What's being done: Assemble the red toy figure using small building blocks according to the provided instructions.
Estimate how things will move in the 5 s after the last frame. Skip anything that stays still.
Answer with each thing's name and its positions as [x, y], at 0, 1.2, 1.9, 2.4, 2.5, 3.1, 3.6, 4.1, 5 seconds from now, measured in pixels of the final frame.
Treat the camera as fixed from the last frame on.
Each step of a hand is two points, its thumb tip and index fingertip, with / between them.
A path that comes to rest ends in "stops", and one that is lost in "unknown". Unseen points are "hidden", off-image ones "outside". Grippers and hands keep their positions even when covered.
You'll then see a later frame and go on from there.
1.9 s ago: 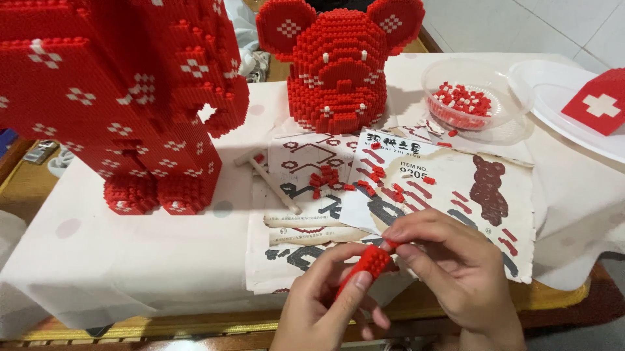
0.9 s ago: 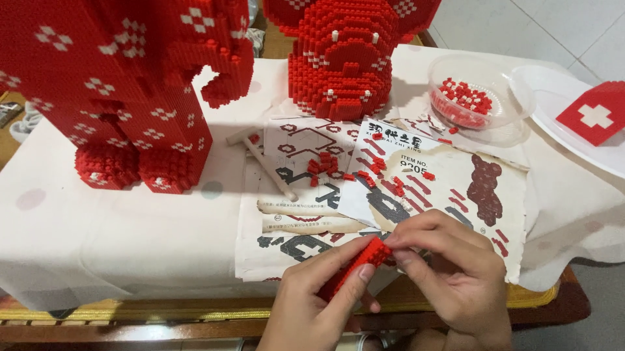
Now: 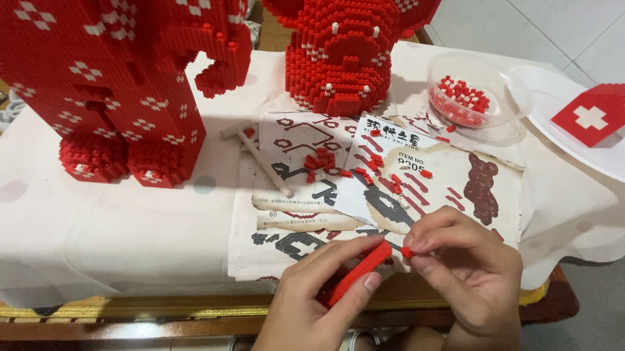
long red block assembly: [357, 274] [358, 276] [305, 238] [302, 247] [305, 253] [324, 250] [333, 248] stops
small red brick: [407, 253] [415, 249] [388, 235] [388, 245] [388, 250] [382, 271] [388, 274] stops
left hand: [377, 279]/[381, 241] [381, 310]/[366, 244] [341, 248]/[350, 238] [359, 262]/[359, 249] [364, 267]/[365, 247] [365, 292]/[372, 273] [372, 292]/[378, 282] [372, 285]/[373, 278] [374, 288]/[373, 282]
right hand: [418, 258]/[416, 249] [412, 261]/[422, 255] [397, 247]/[394, 241] [397, 252]/[393, 243] [395, 256]/[394, 250] [390, 276]/[387, 262] [398, 275]/[385, 266] [390, 276]/[387, 269] [394, 270]/[391, 267]

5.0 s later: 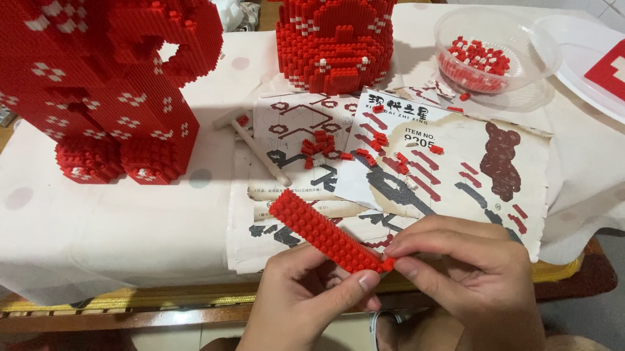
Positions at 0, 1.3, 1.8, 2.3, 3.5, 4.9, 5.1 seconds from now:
long red block assembly: [326, 235] [323, 240] [323, 251] [322, 305] [323, 245] [326, 267] [316, 286]
small red brick: [388, 263] [380, 264] [383, 267] [390, 288] [388, 258] [393, 260] [383, 263]
left hand: [374, 279]/[374, 272] [368, 272]/[370, 258] [375, 277]/[374, 255] [394, 283]/[378, 267] [377, 271]/[375, 253] [380, 271]/[381, 250] [364, 266]/[371, 251]
right hand: [395, 259]/[392, 255] [393, 271]/[386, 260] [392, 273]/[393, 266] [391, 298]/[393, 286] [387, 265]/[382, 239] [394, 268]/[390, 249] [404, 282]/[385, 251]

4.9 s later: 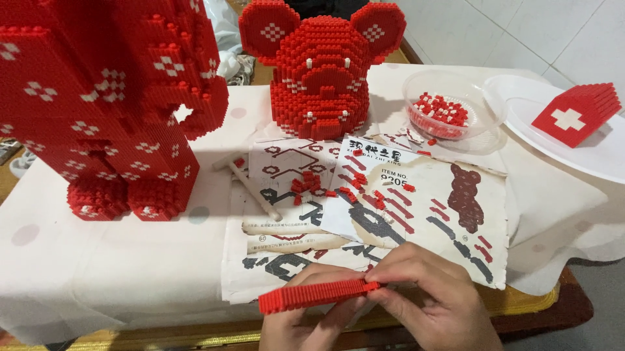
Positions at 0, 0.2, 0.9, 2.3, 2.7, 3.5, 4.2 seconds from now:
long red block assembly: [314, 294] [305, 313] [308, 243] [326, 306] [333, 309] [334, 309] [323, 301]
small red brick: [372, 286] [363, 289] [344, 293] [354, 264] hidden hidden hidden
small red brick: hidden hidden [379, 197] [373, 271] [357, 274] [358, 271] [342, 276]
left hand: [362, 297]/[362, 277] [348, 293]/[354, 279] [335, 296]/[334, 290] [337, 290]/[334, 243] [345, 296]/[340, 253] [348, 295]/[343, 256] [351, 292]/[335, 269]
right hand: [373, 293]/[370, 276] [381, 304]/[365, 278] [382, 208]/[385, 208] [372, 276]/[379, 264] [361, 278]/[358, 264] [358, 274]/[362, 262] [339, 286]/[343, 274]

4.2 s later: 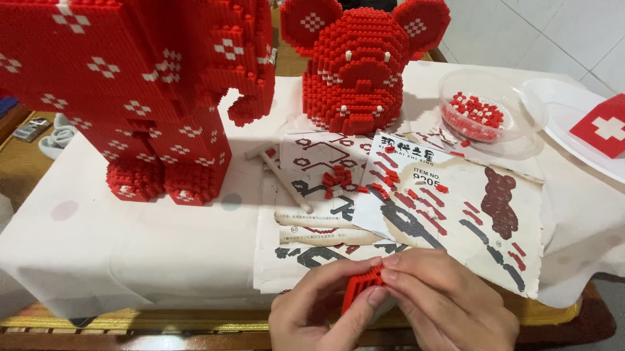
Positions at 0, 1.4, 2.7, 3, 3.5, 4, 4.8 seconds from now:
long red block assembly: [359, 297] [395, 322] [398, 336] [338, 306] [357, 286] [451, 283] outside
left hand: [387, 291]/[371, 266] [408, 332]/[409, 306] [397, 340]/[407, 308] [332, 282]/[328, 255] [372, 285]/[344, 289] [361, 291]/[367, 262] [373, 214]/[377, 192]
right hand: [378, 283]/[383, 271] [403, 318]/[419, 303] [428, 346]/[412, 290] [486, 278]/[450, 281] [352, 309]/[354, 258] [456, 258]/[447, 299] outside

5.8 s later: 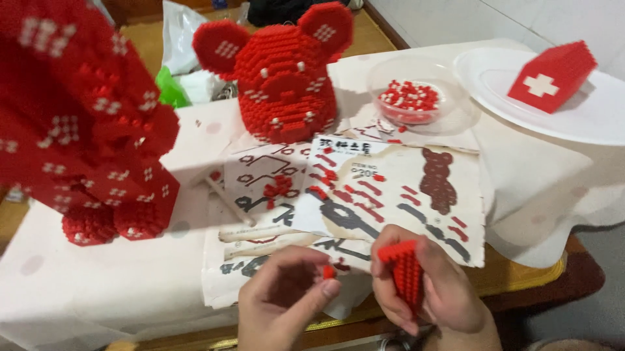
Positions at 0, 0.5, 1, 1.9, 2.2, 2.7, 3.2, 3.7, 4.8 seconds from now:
long red block assembly: [407, 276] [364, 280] [351, 276] [342, 288] [345, 289] [351, 289] [352, 291] [348, 292] [341, 276]
small red brick: [328, 272] [310, 275] [313, 269] [311, 280] [312, 281] [310, 281] [311, 283] [310, 284] [309, 279]
left hand: [339, 285]/[329, 263] [322, 282]/[317, 268] [317, 276]/[312, 258] [311, 287]/[306, 266] [313, 284]/[306, 271] [312, 285]/[304, 268] [314, 284]/[305, 267] [312, 284]/[306, 269] [308, 282]/[307, 276]
right hand: [420, 240]/[380, 275] [369, 256]/[347, 270] [350, 274]/[343, 268] [339, 290]/[336, 276] [342, 289]/[338, 277] [349, 286]/[343, 274] [348, 288]/[344, 277] [340, 285]/[338, 280] [331, 284]/[329, 266]

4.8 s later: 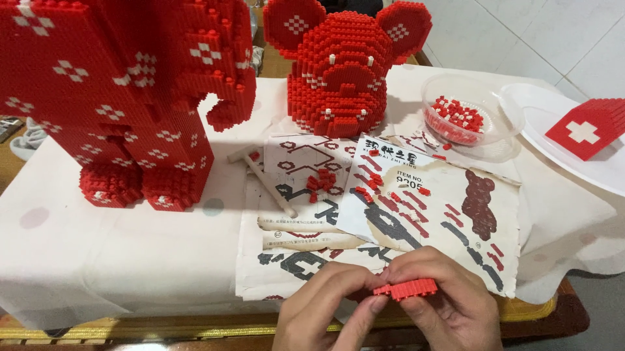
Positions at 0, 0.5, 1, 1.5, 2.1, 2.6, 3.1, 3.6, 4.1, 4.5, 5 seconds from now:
long red block assembly: [412, 292] [414, 290] [414, 291] [447, 280] [471, 274] [460, 276] [424, 276] [411, 297] [415, 303] stops
small red brick: [382, 291] [383, 287] [382, 289] [423, 258] [442, 228] [425, 228] [390, 252] hidden hidden hidden hidden
small red brick: hidden hidden hidden hidden hidden [306, 198] [378, 270] [385, 258] [393, 260] stops
left hand: [382, 294]/[379, 287] [384, 291]/[380, 285] [382, 292]/[381, 286] [324, 258]/[332, 245] [317, 203]/[307, 197] [312, 208]/[313, 194] [371, 273]/[377, 256] [383, 274]/[390, 258] [398, 294]/[393, 261] [394, 285]/[395, 262] [405, 285]/[397, 262]
right hand: [405, 300]/[392, 278] [406, 294]/[396, 279] [405, 295]/[395, 281] [448, 271]/[438, 259] [471, 240]/[449, 228] [459, 227]/[423, 231] [423, 252]/[397, 250] [398, 268]/[375, 272] [401, 272]/[380, 277] stops

